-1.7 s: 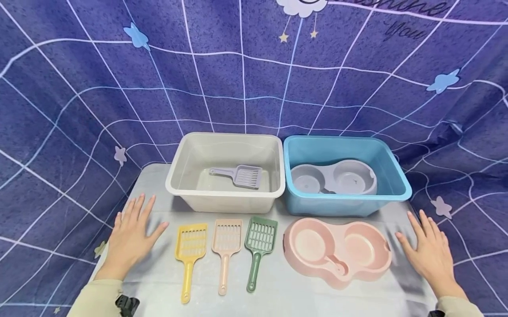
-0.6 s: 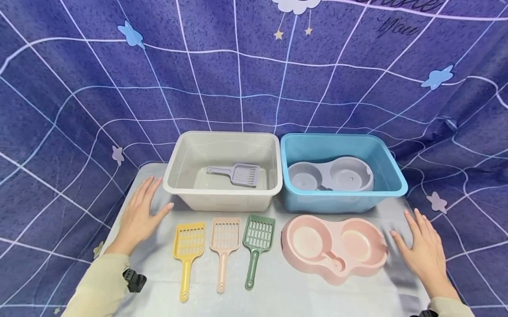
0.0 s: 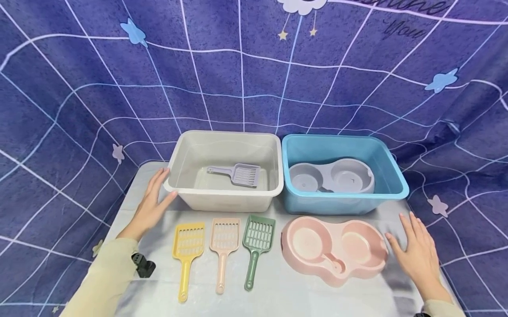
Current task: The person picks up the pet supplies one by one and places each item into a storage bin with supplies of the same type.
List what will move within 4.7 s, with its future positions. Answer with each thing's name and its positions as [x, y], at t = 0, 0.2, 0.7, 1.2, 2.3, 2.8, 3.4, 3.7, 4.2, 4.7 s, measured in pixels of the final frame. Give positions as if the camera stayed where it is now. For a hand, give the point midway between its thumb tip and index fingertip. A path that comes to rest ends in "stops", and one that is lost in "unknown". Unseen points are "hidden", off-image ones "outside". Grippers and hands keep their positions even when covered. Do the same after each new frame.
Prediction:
right hand: [390, 223] [390, 223] [387, 223] [383, 223] [366, 225] [352, 228] [329, 238] [319, 241] [305, 246] [282, 254]

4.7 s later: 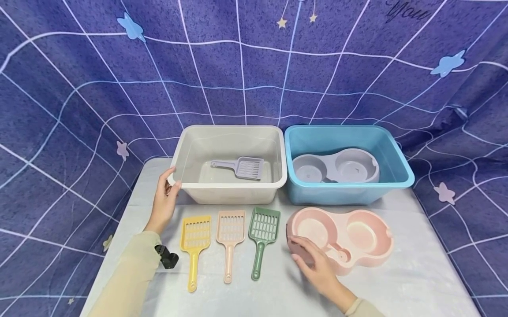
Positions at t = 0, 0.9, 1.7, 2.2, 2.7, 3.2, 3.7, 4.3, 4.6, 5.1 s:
green litter scoop: [261, 240] [261, 240] [261, 240] [261, 240] [261, 240] [263, 240] [265, 240] [270, 241] [274, 242] [271, 238]
right hand: [286, 246] [266, 252] [260, 252] [256, 253] [256, 254] [257, 254] [261, 255] [266, 257] stops

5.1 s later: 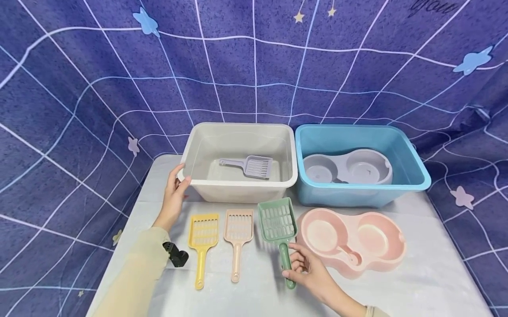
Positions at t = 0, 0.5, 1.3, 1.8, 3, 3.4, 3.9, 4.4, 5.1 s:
green litter scoop: [282, 238] [277, 234] [285, 201] [284, 180] [267, 142] [264, 144] [262, 147] [240, 178] [240, 178]
right hand: [278, 259] [277, 254] [283, 222] [282, 200] [264, 155] [262, 155] [262, 157] [265, 155] [269, 156]

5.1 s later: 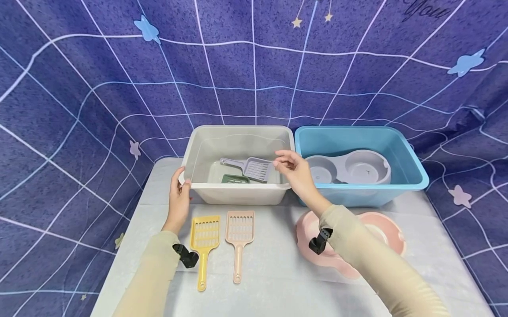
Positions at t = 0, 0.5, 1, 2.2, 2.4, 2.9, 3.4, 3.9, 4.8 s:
right hand: [269, 158] [263, 179] [253, 208] [243, 240] [243, 245] [242, 253] [241, 259] [238, 262] [235, 260]

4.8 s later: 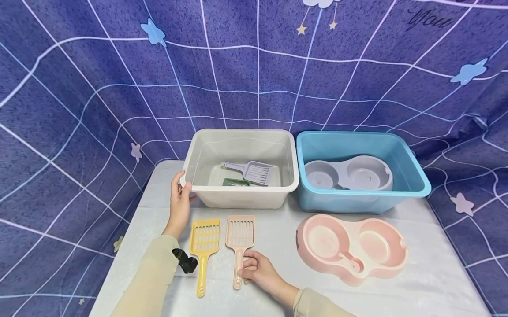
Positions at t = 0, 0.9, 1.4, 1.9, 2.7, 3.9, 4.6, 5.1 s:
peach pink litter scoop: [239, 247] [241, 247] [244, 247] [245, 246] [246, 245] [250, 243] [252, 228] [254, 216]
right hand: [235, 264] [237, 264] [241, 264] [242, 262] [245, 264] [250, 263] [252, 248] [253, 235]

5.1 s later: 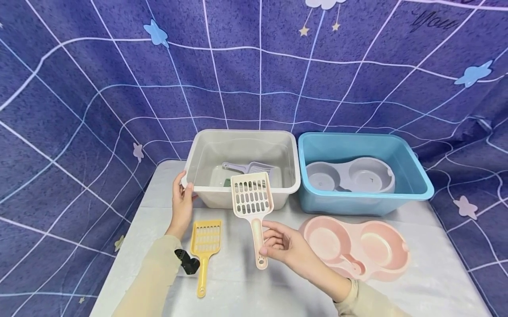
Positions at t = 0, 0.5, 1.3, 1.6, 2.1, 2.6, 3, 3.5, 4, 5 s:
peach pink litter scoop: [255, 217] [258, 201] [270, 172] [271, 167] [273, 156] [275, 149] [275, 149] [272, 153] [274, 154] [260, 179]
right hand: [254, 236] [258, 220] [269, 190] [270, 182] [271, 170] [272, 161] [272, 162] [271, 163] stops

